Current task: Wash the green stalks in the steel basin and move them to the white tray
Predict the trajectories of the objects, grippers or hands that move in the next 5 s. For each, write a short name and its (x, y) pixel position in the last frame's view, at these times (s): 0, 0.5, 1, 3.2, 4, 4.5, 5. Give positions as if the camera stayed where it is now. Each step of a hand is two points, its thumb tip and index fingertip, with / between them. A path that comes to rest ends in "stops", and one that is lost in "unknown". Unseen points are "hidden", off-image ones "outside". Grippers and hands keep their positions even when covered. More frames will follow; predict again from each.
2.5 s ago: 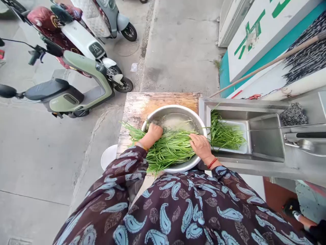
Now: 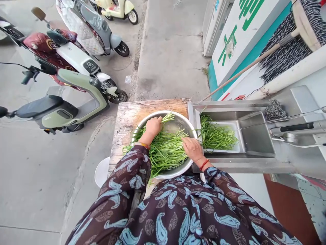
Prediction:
bunch of green stalks: (153, 128) (154, 132) hidden (156, 134) (158, 137) (160, 140) (152, 140)
right hand: (184, 143)/(181, 139) (184, 142)/(181, 139) (184, 142)/(181, 139) (183, 119)/(176, 120) (165, 134)/(162, 130) (160, 130)/(161, 124) (151, 129)/(148, 123)

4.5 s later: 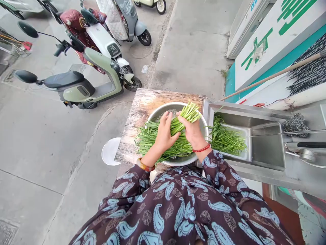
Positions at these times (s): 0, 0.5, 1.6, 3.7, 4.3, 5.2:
bunch of green stalks: (176, 125) (173, 121) (172, 123) hidden (224, 137) (227, 137)
left hand: (177, 132)/(172, 114) (189, 140)/(186, 129) (184, 152)/(181, 138) (180, 144)/(176, 134) (182, 149)/(179, 137) (169, 122)/(171, 122)
right hand: (179, 115)/(179, 111) (178, 107)/(176, 103) (173, 122)/(175, 122) unknown

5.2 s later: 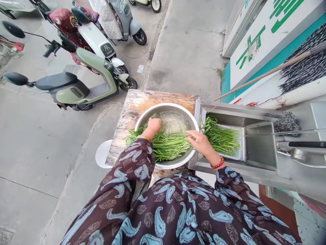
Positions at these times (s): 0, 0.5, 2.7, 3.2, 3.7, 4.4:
thick bunch of green stalks: (163, 145) (159, 147) (164, 138) (165, 138) (162, 141) (161, 140)
left hand: (160, 124)/(162, 125) (170, 134)/(169, 128) (169, 123)/(169, 119) (168, 124)/(166, 120) unknown
right hand: (189, 137)/(184, 133) (175, 149)/(172, 145) (182, 119)/(178, 119) (191, 136)/(188, 131) (168, 134)/(168, 127) (173, 136)/(174, 130)

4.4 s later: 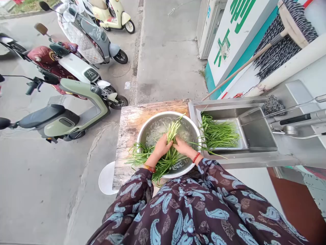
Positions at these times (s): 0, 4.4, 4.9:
thick bunch of green stalks: (166, 150) (163, 120) (164, 140)
left hand: (170, 140)/(170, 130) (167, 115)/(162, 98) (173, 151)/(166, 131)
right hand: (176, 142)/(175, 136) (155, 133)/(163, 101) unknown

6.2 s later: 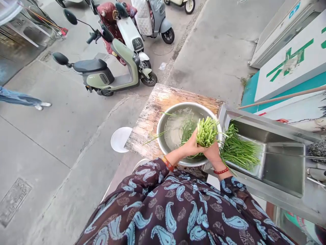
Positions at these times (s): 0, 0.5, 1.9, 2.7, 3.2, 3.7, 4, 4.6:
thick bunch of green stalks: (204, 135) (213, 137) (200, 133) (177, 127) (183, 96) (234, 136) (217, 139) (221, 148)
left hand: (208, 149)/(206, 125) (169, 134)/(171, 131) (208, 134)/(206, 128) (184, 132)/(182, 126) (205, 113)/(197, 97) (254, 146)/(262, 134) (235, 156)/(241, 146) (232, 159)/(233, 151)
right hand: (195, 143)/(202, 131) (212, 139)/(217, 132) (206, 130)/(209, 123) (191, 137)/(199, 127) (245, 156)/(245, 151) (280, 161)/(273, 158) (271, 161)/(266, 155) (242, 145)/(244, 139)

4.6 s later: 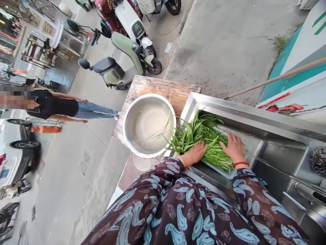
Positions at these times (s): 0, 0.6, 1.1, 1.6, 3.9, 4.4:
thick bunch of green stalks: (204, 142) (209, 145) (209, 145) (204, 138) (212, 145) (212, 145)
round steel basin: (150, 126) (150, 126) (150, 126) (150, 126) (147, 128) (132, 128)
left hand: (202, 155)/(207, 146) (201, 158)/(201, 155) (167, 135)/(169, 136) (203, 166)/(212, 157) (131, 130)/(132, 124) unknown
right hand: (221, 141)/(228, 133) (210, 150)/(214, 142) (214, 153)/(223, 144) (221, 161)/(227, 150) (174, 124)/(177, 121) (179, 128)/(178, 123)

